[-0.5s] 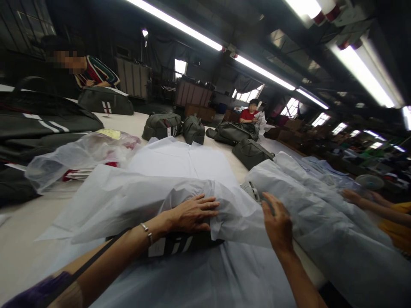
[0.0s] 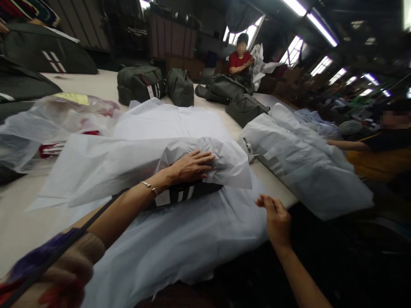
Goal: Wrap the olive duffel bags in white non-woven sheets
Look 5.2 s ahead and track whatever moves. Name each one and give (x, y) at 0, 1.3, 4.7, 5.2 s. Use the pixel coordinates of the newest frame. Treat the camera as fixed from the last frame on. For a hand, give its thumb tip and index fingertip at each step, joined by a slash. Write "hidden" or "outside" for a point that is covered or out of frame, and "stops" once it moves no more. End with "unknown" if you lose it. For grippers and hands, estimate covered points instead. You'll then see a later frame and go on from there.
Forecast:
white non-woven sheet: (151, 167) (179, 211) (155, 174) (156, 176)
left hand: (207, 176)/(212, 170) (207, 175)/(216, 168) (30, 192)/(40, 176) (184, 148)/(170, 119)
right hand: (263, 200)/(260, 198) (245, 294)/(233, 279) (212, 144)/(215, 143) (211, 143)/(213, 143)

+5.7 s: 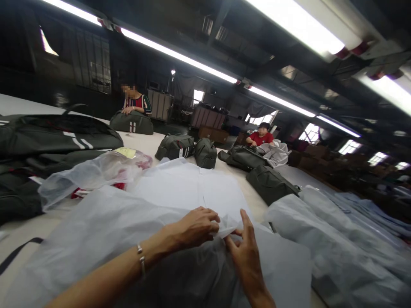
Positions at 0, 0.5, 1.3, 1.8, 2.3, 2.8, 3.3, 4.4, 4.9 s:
white non-woven sheet: (167, 248) (174, 241) (173, 246) (166, 246) (175, 255) (181, 270) (198, 270) (212, 260) (211, 263)
left hand: (214, 241)/(214, 239) (230, 221)/(235, 220) (217, 230)/(217, 209) (225, 245)/(230, 233) (225, 257)/(226, 233) (223, 252)/(224, 232) (226, 259)/(226, 234) (226, 242)/(224, 228) (228, 244)/(226, 227)
right hand: (225, 234)/(240, 212) (235, 237)/(228, 233) (222, 222)/(225, 229) (222, 221)/(223, 228) (284, 252)/(286, 237) (284, 282)/(271, 270) (290, 291)/(275, 279) unknown

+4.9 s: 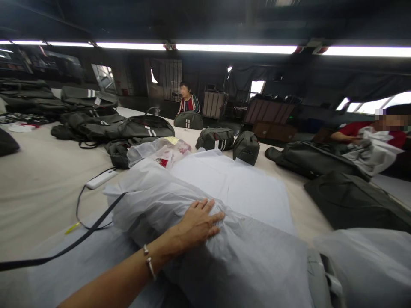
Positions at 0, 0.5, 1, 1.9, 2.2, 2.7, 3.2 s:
white non-woven sheet: (196, 235) (197, 234) (188, 216) (187, 214) (179, 208) (158, 209) hidden
left hand: (219, 230)/(224, 215) (221, 230)/(225, 216) (222, 231)/(225, 218) (222, 232)/(222, 221) (229, 234)/(226, 214) (107, 207)/(117, 194) (103, 172)/(111, 167)

